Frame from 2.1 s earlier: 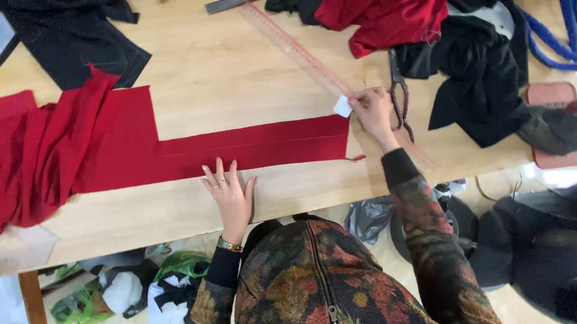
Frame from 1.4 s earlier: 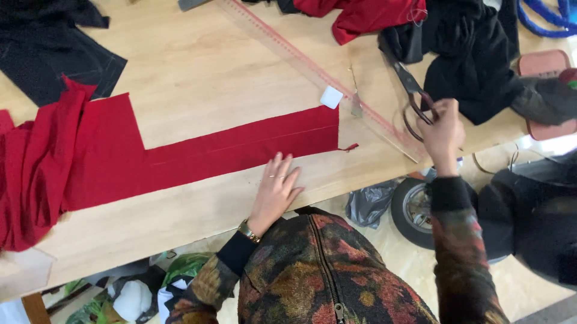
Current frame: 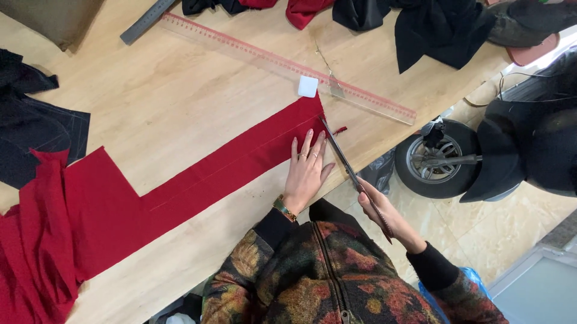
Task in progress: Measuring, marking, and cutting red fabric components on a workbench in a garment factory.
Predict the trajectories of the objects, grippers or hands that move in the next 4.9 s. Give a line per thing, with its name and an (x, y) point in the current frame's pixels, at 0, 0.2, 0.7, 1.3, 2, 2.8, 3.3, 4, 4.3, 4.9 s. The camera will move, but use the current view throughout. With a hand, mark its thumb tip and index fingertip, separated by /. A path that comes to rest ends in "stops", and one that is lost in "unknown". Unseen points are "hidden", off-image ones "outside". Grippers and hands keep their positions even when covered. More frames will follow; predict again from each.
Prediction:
large tailor's scissors: (353, 178) (352, 178) (350, 178) (348, 178) (374, 160) (389, 107) (382, 107) (380, 105) (380, 105) (374, 113)
left hand: (335, 163)/(325, 139) (334, 163)/(325, 139) (332, 164)/(324, 139) (331, 164)/(323, 139) (331, 161)/(320, 147) (339, 156)/(330, 145) (343, 152)/(332, 141) (335, 144)/(325, 150) stops
right hand: (359, 191)/(350, 175) (357, 192)/(350, 178) (355, 188)/(346, 179) (348, 187)/(345, 180) (380, 173)/(378, 167) (403, 98)/(404, 113) (396, 101)/(385, 113) (393, 104)/(374, 109) (393, 104)/(375, 108) (388, 107)/(370, 116)

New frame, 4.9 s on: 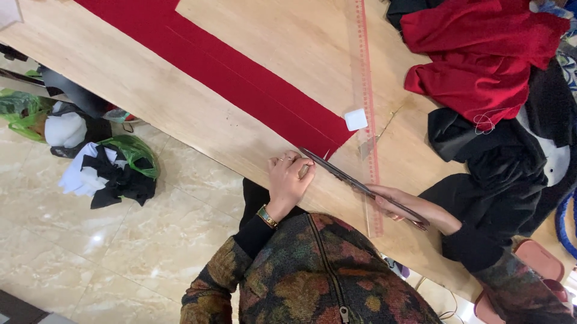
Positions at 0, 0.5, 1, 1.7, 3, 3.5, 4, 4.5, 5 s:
large tailor's scissors: (363, 187) (363, 187) (359, 183) (359, 185) (381, 183) (378, 183) (375, 185) stops
clear ruler with red markings: (364, 113) (364, 113) (364, 113) (364, 113) (369, 98) (330, 142) (330, 140) (326, 140) (322, 143)
left hand: (313, 165)/(310, 166) (313, 165)/(310, 167) (314, 167)/(311, 168) (315, 167)/(312, 168) (302, 176)/(305, 169) (276, 146)/(258, 123) (282, 143)/(266, 117) stops
right hand: (375, 197)/(359, 188) (370, 199)/(358, 187) (364, 190)/(349, 186) (366, 193)/(352, 191) (384, 203)/(390, 190) (379, 199)/(387, 184) (380, 202)/(387, 186) stops

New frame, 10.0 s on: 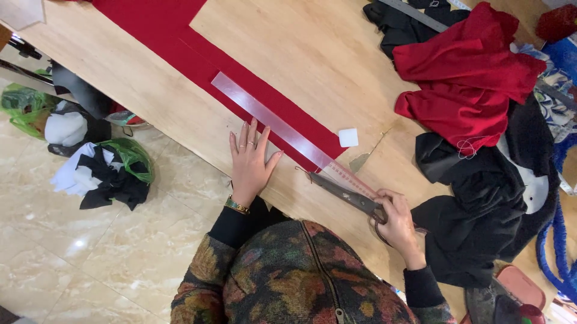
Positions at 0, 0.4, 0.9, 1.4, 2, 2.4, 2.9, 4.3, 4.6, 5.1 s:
large tailor's scissors: (361, 202) (359, 202) (380, 195) (409, 202) (370, 213) (372, 195) (401, 197) (440, 173) stops
clear ruler with red markings: (319, 157) (318, 158) (338, 142) (390, 127) (390, 124) (390, 124) (390, 124) (395, 121) (338, 174) (330, 164)
left hand: (284, 152)/(268, 127) (283, 151)/(269, 127) (285, 155)/(277, 131) (312, 168)/(313, 162) (311, 168)/(313, 164) (314, 169)/(315, 164) (320, 173)/(320, 168) (306, 181)/(307, 175) (287, 157)/(267, 132) (294, 160)/(280, 133)
right hand: (371, 219)/(375, 202) (370, 218)/(375, 202) (379, 214)/(390, 199) (404, 219)/(416, 212) (388, 221)/(366, 221) (385, 195)/(365, 216) (389, 215)/(409, 211) (404, 186)/(410, 185) (363, 205)/(371, 193) (356, 202)/(365, 186)

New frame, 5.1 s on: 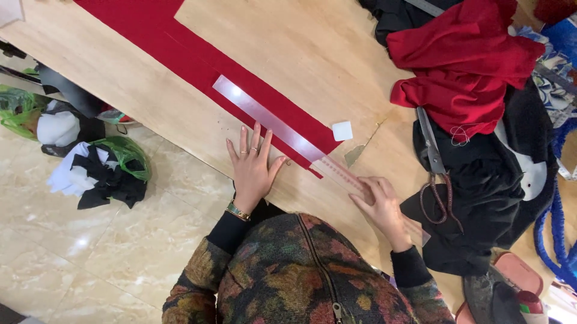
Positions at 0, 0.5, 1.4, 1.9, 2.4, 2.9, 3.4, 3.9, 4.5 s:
clear ruler with red markings: (321, 161) (312, 152) (312, 153) (314, 155) (321, 160) (319, 160) (317, 160) (313, 159) (307, 152)
left hand: (287, 157)/(271, 130) (286, 158)/(273, 131) (286, 158)/(273, 132) (285, 158)/(273, 132) (286, 158)/(273, 133) (286, 158)/(275, 133) (286, 160)/(278, 136) (284, 159)/(277, 137) (266, 150)/(265, 131)
right hand: (351, 196)/(359, 180) (341, 187)/(349, 170) (340, 186)/(349, 169) (342, 186)/(351, 170) (350, 193)/(358, 176) (348, 193)/(356, 175) (347, 194)/(354, 177) (340, 192)/(350, 174) (331, 130)/(349, 125)

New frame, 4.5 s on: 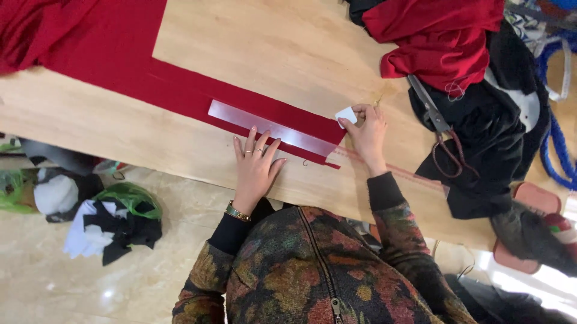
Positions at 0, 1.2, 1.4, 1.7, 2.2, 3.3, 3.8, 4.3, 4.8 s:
white square tailor's chalk: (346, 117) (361, 131) (362, 133) (363, 133) (361, 134) (358, 132) (350, 130) stops
left hand: (287, 159)/(279, 141) (144, 248)/(142, 275) (154, 260)/(166, 286) (160, 271)/(166, 291) (147, 271)/(169, 291) (251, 156)/(245, 130) (256, 152)/(241, 122) stops
right hand: (339, 121)/(354, 111) (362, 130)/(365, 131) (363, 131)/(365, 133) (363, 131)/(364, 132) (362, 131)/(364, 132) (360, 129)/(363, 128) (351, 127)/(354, 126) stops

